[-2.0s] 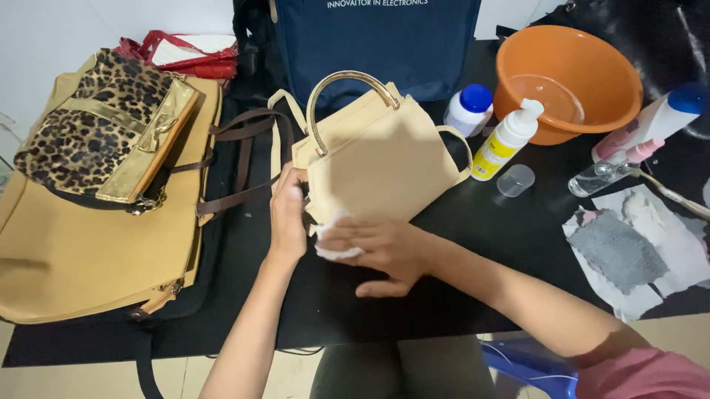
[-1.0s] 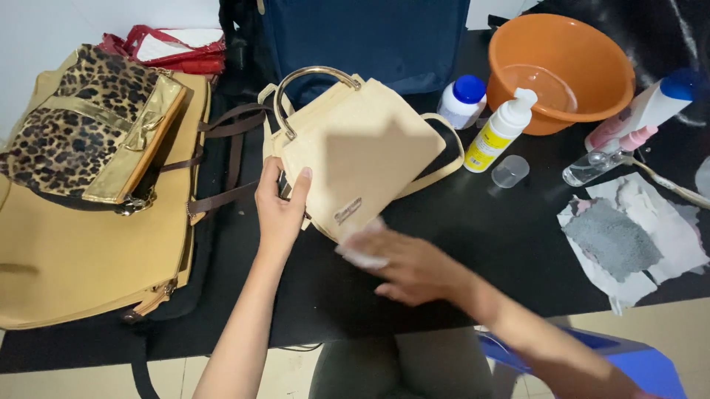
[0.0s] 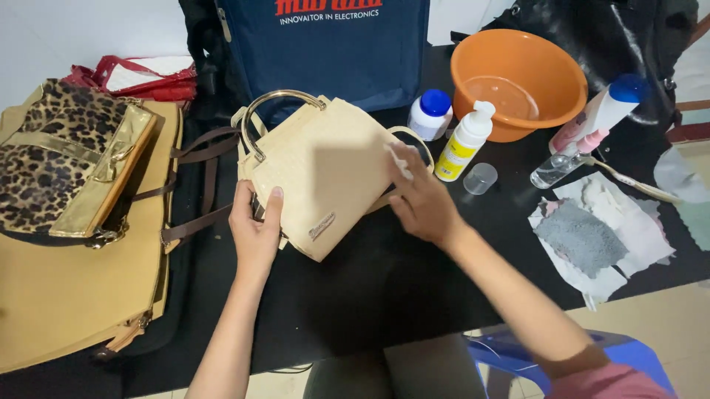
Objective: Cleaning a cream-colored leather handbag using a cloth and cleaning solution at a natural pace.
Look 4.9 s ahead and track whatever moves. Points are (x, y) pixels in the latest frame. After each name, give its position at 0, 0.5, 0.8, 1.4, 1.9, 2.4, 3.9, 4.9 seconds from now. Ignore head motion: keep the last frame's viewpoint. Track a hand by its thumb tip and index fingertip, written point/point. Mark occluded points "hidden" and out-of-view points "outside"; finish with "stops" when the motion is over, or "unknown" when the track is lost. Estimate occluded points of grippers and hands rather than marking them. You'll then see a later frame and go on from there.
small white wipe: (399, 162) (351, 221) (326, 244) (361, 236) (368, 225) (361, 210) (394, 154) (356, 177)
left hand: (276, 188)/(269, 200) (273, 189)/(268, 198) (274, 187)/(270, 197) (276, 190)/(271, 201) (278, 191)/(272, 203) (277, 189)/(271, 198) (290, 194)/(282, 203) (289, 195)/(280, 205)
right hand: (390, 196)/(383, 156) (360, 275)/(335, 228) (337, 312)/(307, 266) (368, 294)/(341, 246) (374, 280)/(348, 233) (359, 271)/(339, 227) (381, 188)/(375, 147) (364, 232)/(342, 188)

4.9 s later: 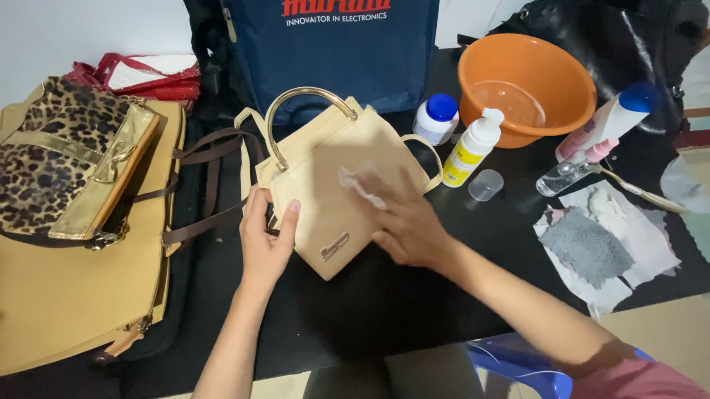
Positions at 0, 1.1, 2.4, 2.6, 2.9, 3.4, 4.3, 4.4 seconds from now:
small white wipe: (362, 184) (331, 190) (319, 219) (333, 166) (293, 229) (306, 212) (355, 231) (360, 207)
left hand: (293, 201)/(284, 211) (288, 201)/(280, 211) (278, 207)/(282, 214) (279, 213)/(284, 213) (261, 214)/(283, 211) (251, 206)/(282, 213) (280, 198)/(278, 216) (282, 199)/(280, 216)
right hand: (368, 241)/(346, 195) (319, 245)/(308, 198) (321, 257)/(304, 204) (332, 206)/(324, 152) (299, 275)/(280, 226) (312, 253)/(295, 202) (363, 270)/(351, 224) (366, 246)/(356, 197)

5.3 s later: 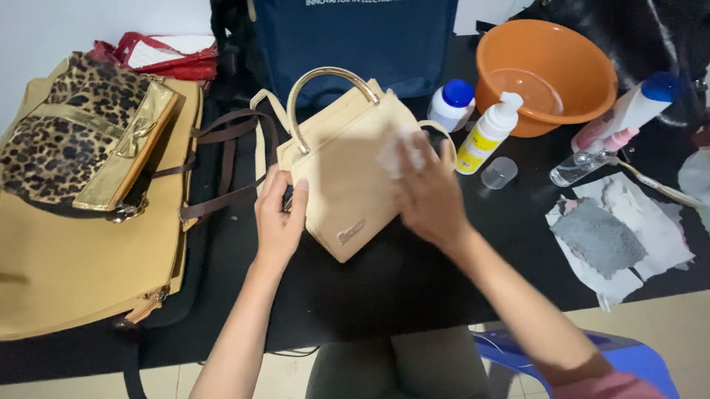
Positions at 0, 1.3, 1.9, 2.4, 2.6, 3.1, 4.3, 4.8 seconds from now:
cream leather handbag: (355, 168) (361, 176) (362, 178) (364, 175) (362, 175) (361, 175) (368, 185) (368, 185)
small white wipe: (399, 154) (567, 58) (506, 91) (502, 97) (508, 105) stops
gray and mauve two-sided cloth: (599, 236) (599, 236) (599, 236) (599, 236) (599, 236) (595, 228) (576, 332) (435, 316)
long white tissue sheet: (602, 283) (602, 283) (602, 283) (602, 283) (602, 283) (602, 283) (602, 283) (560, 230)
left hand: (301, 180)/(299, 194) (307, 188)/(305, 198) (307, 190)/(308, 197) (306, 189)/(304, 194) (307, 191)/(304, 198) (309, 194)/(306, 195) (532, 358)/(501, 258) (379, 275)/(372, 282)
right hand: (395, 186)/(391, 145) (571, 60)/(563, 51) (508, 103)/(503, 92) (516, 103)/(523, 86) (630, 72)/(660, 17) (565, 237)/(574, 224) (597, 306)/(570, 306) (562, 238)/(573, 232)

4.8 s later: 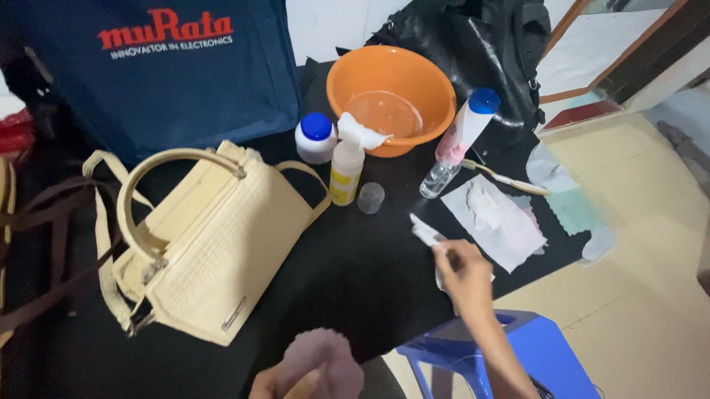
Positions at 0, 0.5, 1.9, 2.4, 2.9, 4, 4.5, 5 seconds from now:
gray and mauve two-sided cloth: (322, 364) (296, 363) hidden outside (310, 388) hidden hidden hidden
long white tissue sheet: (433, 239) (538, 174) (490, 225) stops
small pink cloth: (530, 219) (530, 219) (530, 219) (508, 218) (526, 219) (431, 236) (429, 228) (419, 227)
left hand: (252, 337)/(244, 348) (264, 384)/(275, 391) unknown
right hand: (434, 248)/(444, 240) (535, 205)/(530, 193) (553, 199)/(555, 194) (488, 212)/(507, 207) (530, 206)/(525, 210) (461, 240)/(462, 237) (435, 228)/(438, 209) (419, 243)/(414, 214)

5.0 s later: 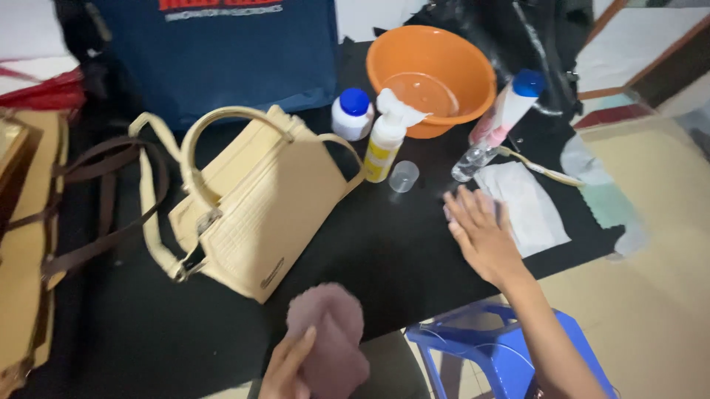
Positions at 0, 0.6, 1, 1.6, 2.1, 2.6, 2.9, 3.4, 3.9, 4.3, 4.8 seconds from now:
gray and mauve two-sided cloth: hidden (317, 252) (341, 299) (332, 277) (341, 274) (311, 283) (320, 291) (322, 249) (317, 127) (277, 152) (237, 195)
small pink cloth: (453, 206) (474, 209) stops
right hand: (451, 223)/(447, 194) (353, 224)/(337, 237) (391, 254)/(357, 281) (347, 258)/(354, 269) (351, 250)/(342, 218) (393, 280)/(391, 219) (392, 305)/(358, 293) (372, 230)/(333, 227) (309, 169)/(308, 126) (262, 220)/(257, 162) (228, 274)/(214, 212)

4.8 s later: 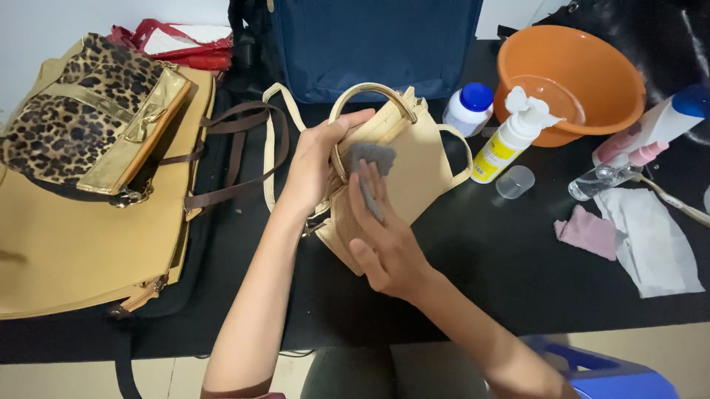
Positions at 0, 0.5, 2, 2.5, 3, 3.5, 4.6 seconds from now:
cream leather handbag: (383, 177) (377, 172) (370, 165) (369, 169) (368, 171) (353, 167) (359, 172)
gray and mauve two-sided cloth: (372, 166) (327, 226) (336, 228) (355, 243) (373, 250) (359, 134) (345, 146)
left hand: (343, 121)/(373, 111) (322, 104)/(349, 99) (311, 134)/(332, 107) (311, 132)/(347, 110) (307, 132)/(343, 110) (290, 125)/(310, 101) (309, 120)/(321, 96)
right hand: (349, 239)/(346, 179) (327, 284)/(306, 236) (336, 280)/(312, 244) (362, 291)/(335, 263) (399, 290)/(365, 272) (354, 193)/(343, 170) (332, 208)/(314, 172)

